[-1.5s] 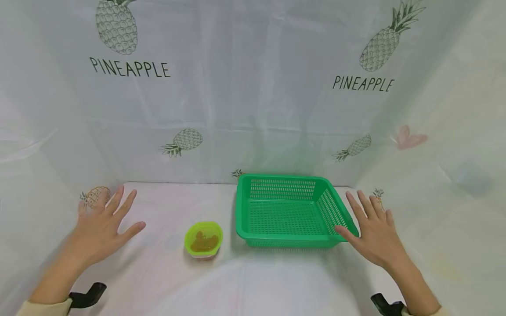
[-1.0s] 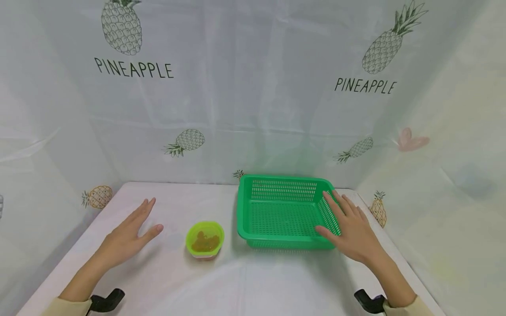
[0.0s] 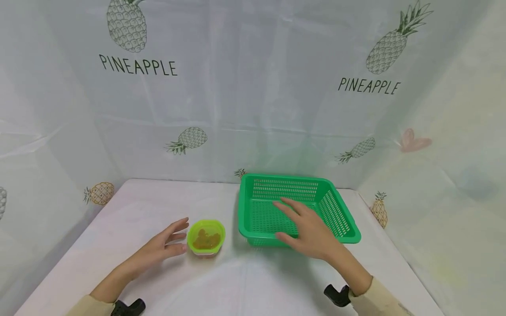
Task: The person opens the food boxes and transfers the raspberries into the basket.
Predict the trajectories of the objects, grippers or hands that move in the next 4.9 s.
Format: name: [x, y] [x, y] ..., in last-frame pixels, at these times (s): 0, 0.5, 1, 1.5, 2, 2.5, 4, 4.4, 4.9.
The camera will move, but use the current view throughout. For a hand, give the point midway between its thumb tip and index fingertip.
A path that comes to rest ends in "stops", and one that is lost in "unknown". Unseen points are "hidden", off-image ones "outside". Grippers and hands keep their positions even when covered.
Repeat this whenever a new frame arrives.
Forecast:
left hand: [184, 235] [190, 240] [193, 240] [195, 242] [194, 242] stops
right hand: [276, 221] [251, 225] [233, 231] [222, 239] [217, 246] [213, 251] [209, 255] stops

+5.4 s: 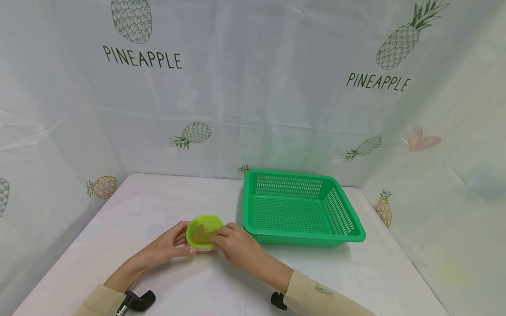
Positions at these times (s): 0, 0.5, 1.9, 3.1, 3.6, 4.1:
lime green plastic lid: [205, 232] [206, 231] [201, 223] [207, 197] [204, 190] [201, 188]
right hand: [211, 250] [212, 249] [210, 237] [218, 191] [215, 188] [212, 192]

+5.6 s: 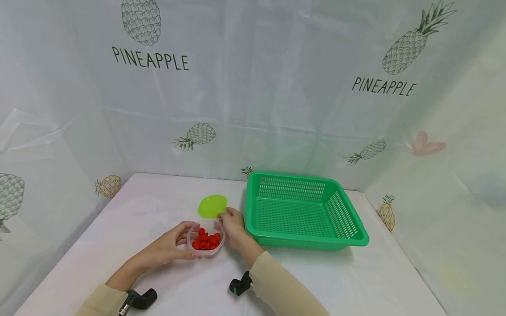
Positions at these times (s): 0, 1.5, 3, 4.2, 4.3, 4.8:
right hand: [223, 213] [216, 202] [211, 236] [204, 240] stops

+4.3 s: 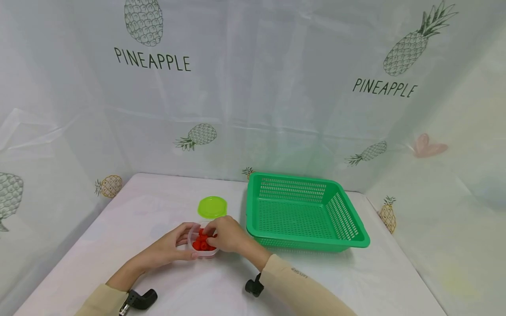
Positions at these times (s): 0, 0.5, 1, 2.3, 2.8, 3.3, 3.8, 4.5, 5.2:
red raspberry: hidden [202, 233] [208, 227] [266, 183] [266, 190] [266, 197] [265, 200] [266, 206] [264, 207]
right hand: [204, 241] [203, 239] [207, 229] [268, 183] [268, 189] [268, 196] [267, 199] [270, 206] [271, 205]

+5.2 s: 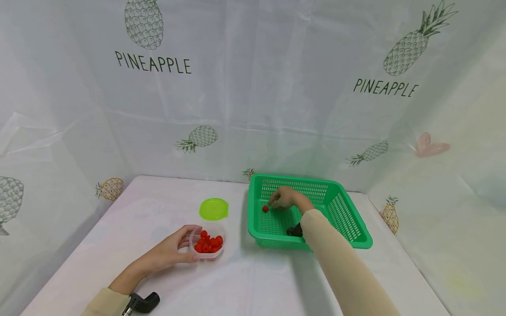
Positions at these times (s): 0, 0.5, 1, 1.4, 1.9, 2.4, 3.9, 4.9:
red raspberry: hidden hidden hidden hidden hidden hidden [204, 243] [246, 187]
right hand: [273, 207] [273, 195] [254, 199] [234, 213] [215, 232] [206, 243] [204, 245] [246, 191]

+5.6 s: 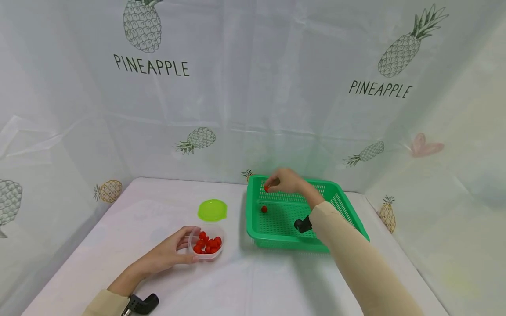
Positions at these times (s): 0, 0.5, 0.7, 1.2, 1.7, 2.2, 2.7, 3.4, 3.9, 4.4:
red raspberry: [266, 189] [271, 196] [272, 199] [272, 205] [271, 210] stops
right hand: [268, 191] [273, 198] [274, 200] [273, 206] [273, 212] [273, 212] [270, 201] [245, 209] [222, 231] [212, 240]

